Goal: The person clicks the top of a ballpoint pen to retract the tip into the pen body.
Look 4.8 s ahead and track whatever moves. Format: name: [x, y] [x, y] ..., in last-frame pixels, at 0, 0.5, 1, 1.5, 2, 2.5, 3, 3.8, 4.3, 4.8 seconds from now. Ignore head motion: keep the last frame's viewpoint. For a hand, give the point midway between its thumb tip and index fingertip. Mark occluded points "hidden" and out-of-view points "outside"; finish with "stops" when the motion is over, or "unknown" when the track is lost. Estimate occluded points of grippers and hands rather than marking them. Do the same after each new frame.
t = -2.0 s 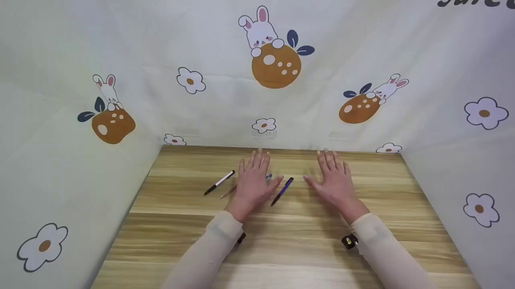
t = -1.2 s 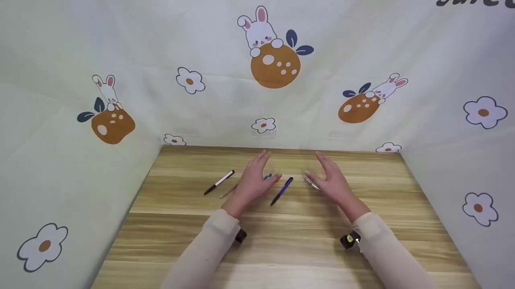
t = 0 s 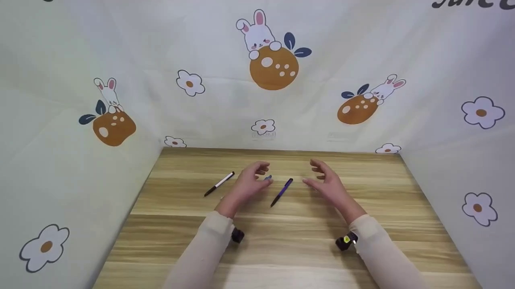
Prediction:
left hand: [268, 174] [262, 178] [251, 183] [241, 180] [231, 179] [223, 181] [219, 183] [216, 184] stops
right hand: [304, 172] [297, 172] [286, 172] [277, 172] [275, 172] [268, 172] [262, 172] [251, 173] [243, 175] [237, 175]

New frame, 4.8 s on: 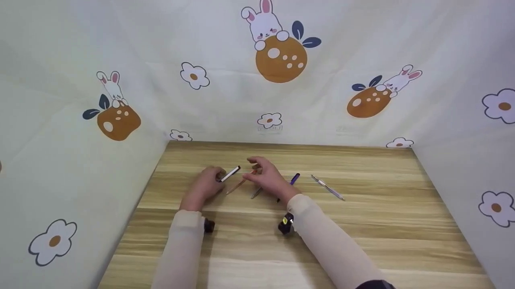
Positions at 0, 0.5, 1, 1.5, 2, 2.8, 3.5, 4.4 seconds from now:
black and white ballpoint pen: [225, 178] [225, 178] [225, 178] [228, 175] [236, 172] [253, 171] [269, 172] [281, 172]
left hand: [220, 182] [222, 181] [222, 181] [226, 179] [233, 175] [251, 175] [263, 177] [276, 176]
right hand: [243, 169] [240, 170] [240, 170] [243, 167] [248, 164] [260, 160] [267, 160] [276, 158]

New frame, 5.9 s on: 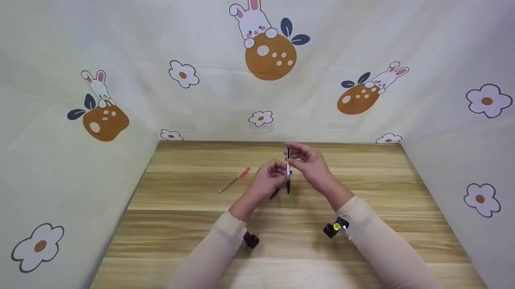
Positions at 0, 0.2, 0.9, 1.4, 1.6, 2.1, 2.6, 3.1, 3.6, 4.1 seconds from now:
black and white ballpoint pen: [288, 170] [288, 170] [289, 170] [290, 169] [290, 168] [290, 166] [288, 165] [280, 166] [272, 166] [261, 167]
left hand: [285, 175] [286, 176] [287, 176] [287, 175] [287, 174] [286, 173] [284, 172] [277, 171] [268, 172] [256, 173]
right hand: [284, 155] [284, 155] [285, 155] [286, 154] [285, 154] [285, 152] [284, 151] [281, 152] [276, 153] [267, 156]

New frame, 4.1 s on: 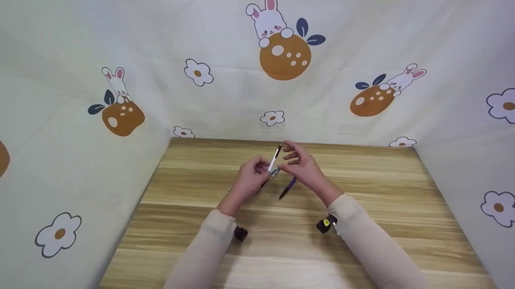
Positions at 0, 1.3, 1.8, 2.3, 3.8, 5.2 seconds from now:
black and white ballpoint pen: [271, 166] [247, 168] [240, 170] [234, 170] [222, 171] [221, 173]
left hand: [267, 172] [249, 171] [240, 174] [233, 174] [221, 175] [219, 177]
right hand: [278, 156] [257, 158] [251, 159] [244, 160] [232, 162] [235, 163]

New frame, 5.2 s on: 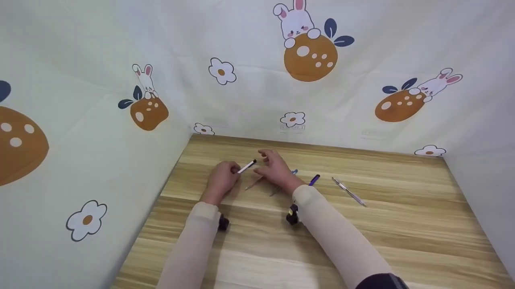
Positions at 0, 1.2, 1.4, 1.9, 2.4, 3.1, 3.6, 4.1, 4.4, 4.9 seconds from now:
translucent orange ballpoint pen: [260, 179] [260, 179] [260, 179] [260, 179] [262, 180] [263, 180] [267, 177] [272, 175] [274, 174] [278, 170]
left hand: [236, 175] [252, 177] [253, 179] [256, 181] [259, 182] [260, 182] [260, 181] [265, 178] [266, 178] [270, 175]
right hand: [253, 162] [271, 169] [273, 171] [277, 175] [280, 177] [283, 178] [286, 177] [288, 172] [287, 168] [289, 164]

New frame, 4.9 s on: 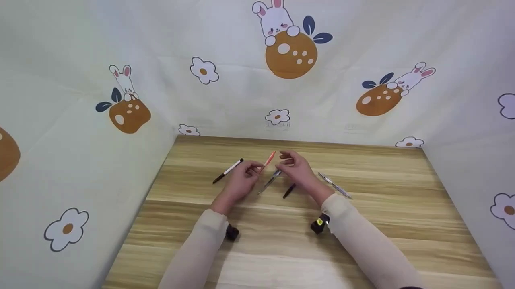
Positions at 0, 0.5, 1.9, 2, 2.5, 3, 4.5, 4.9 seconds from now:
translucent orange ballpoint pen: [263, 168] [272, 165] [297, 169] [298, 169] [303, 170] stops
left hand: [258, 173] [266, 173] [292, 179] [293, 179] [298, 179] stops
right hand: [275, 161] [280, 156] [293, 153] stops

